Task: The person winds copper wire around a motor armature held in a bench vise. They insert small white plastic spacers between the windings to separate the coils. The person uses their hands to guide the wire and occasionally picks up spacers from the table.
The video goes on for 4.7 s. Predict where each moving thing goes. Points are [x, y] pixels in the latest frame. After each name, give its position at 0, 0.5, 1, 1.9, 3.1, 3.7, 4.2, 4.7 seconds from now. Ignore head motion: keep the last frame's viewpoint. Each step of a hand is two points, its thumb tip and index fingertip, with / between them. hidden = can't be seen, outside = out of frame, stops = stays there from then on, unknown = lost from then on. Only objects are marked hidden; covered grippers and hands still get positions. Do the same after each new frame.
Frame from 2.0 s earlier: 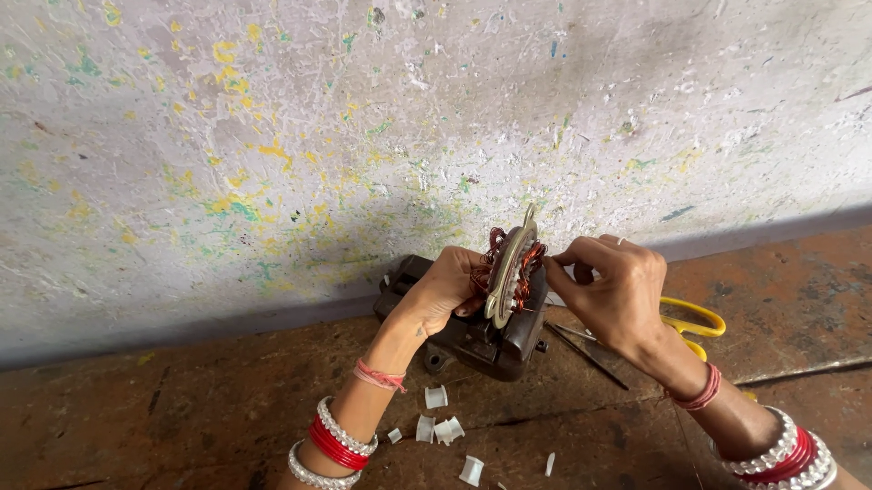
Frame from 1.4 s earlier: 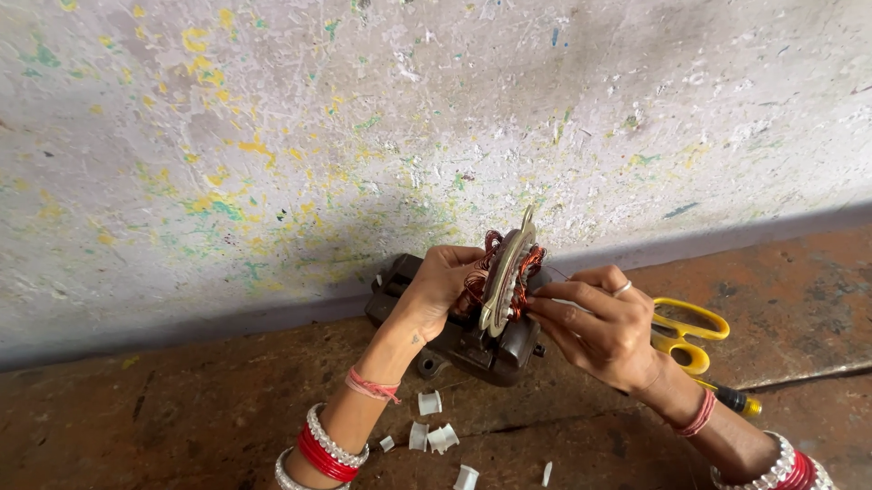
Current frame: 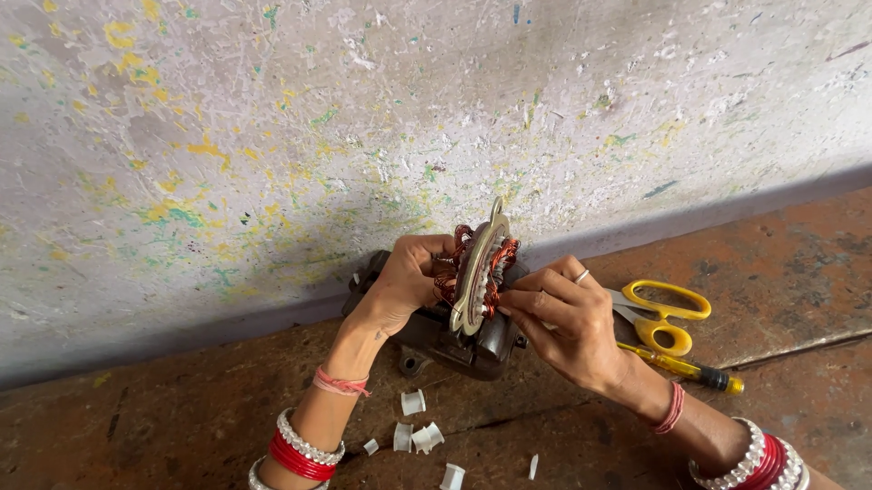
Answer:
motor armature with copper windings: [478, 271] [474, 271] [473, 270] [474, 272] [476, 271] [478, 269] [478, 269] [470, 288]
thin copper wire strand: [501, 299] [497, 299] [497, 295] [497, 297] [499, 297] [529, 292] hidden hidden
left hand: [464, 301]/[471, 270] [469, 295]/[454, 278] [470, 296]/[479, 264] [466, 296]/[476, 280] [466, 294]/[480, 271] [467, 296]/[479, 279] [467, 290]/[479, 273] [458, 312]/[476, 284]
right hand: [507, 309]/[504, 294] [510, 310]/[502, 295] [511, 310]/[499, 296] [500, 308]/[501, 297] [512, 304]/[503, 296] [523, 304]/[533, 252] [478, 368]/[529, 219] [469, 397]/[529, 243]

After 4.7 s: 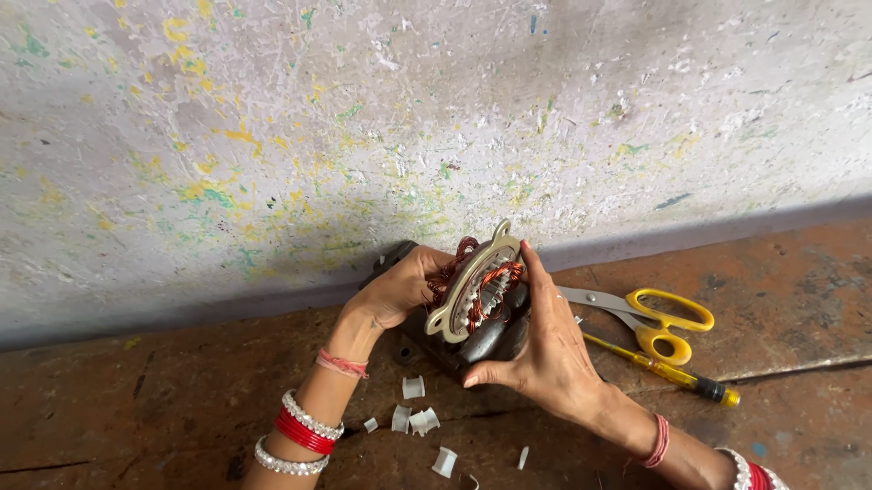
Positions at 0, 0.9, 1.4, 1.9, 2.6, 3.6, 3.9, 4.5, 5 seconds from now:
left hand: [462, 307]/[482, 281] [460, 309]/[476, 291] [465, 310]/[478, 291] [464, 307]/[483, 281] [455, 299]/[474, 274] [457, 295]/[473, 274] [452, 294]/[473, 281] [452, 294]/[461, 288] [436, 294]/[470, 282]
right hand: [467, 388]/[534, 245] [493, 332]/[497, 314] [490, 321]/[487, 303] [500, 329]/[500, 319] [507, 328]/[488, 320] [530, 325]/[509, 321] [507, 328]/[512, 297] [510, 322]/[515, 295] [515, 319]/[512, 305]

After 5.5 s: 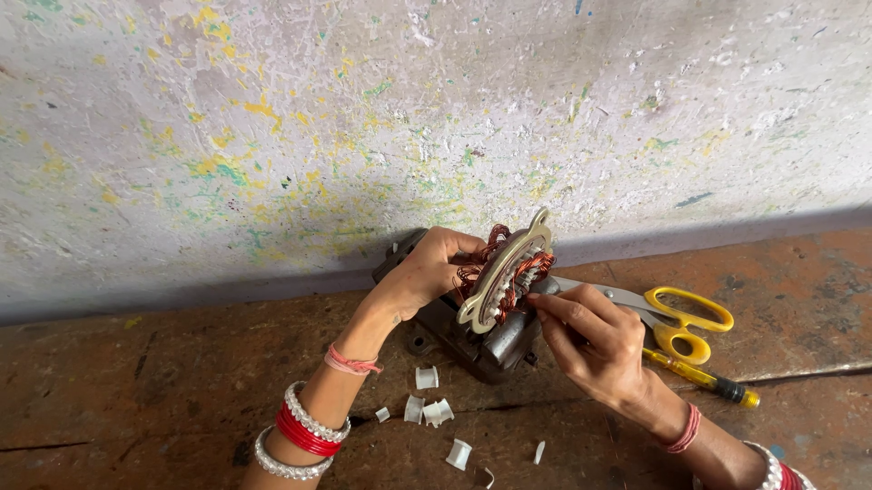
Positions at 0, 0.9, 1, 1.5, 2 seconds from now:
left hand: [493, 284]/[508, 270] [493, 294]/[504, 268] [497, 305]/[507, 268] [472, 278]/[492, 269] [485, 284]/[494, 273]
right hand: [549, 310]/[539, 295] [551, 309]/[539, 293] [553, 309]/[539, 294] [538, 323]/[523, 311] [535, 319]/[522, 307]

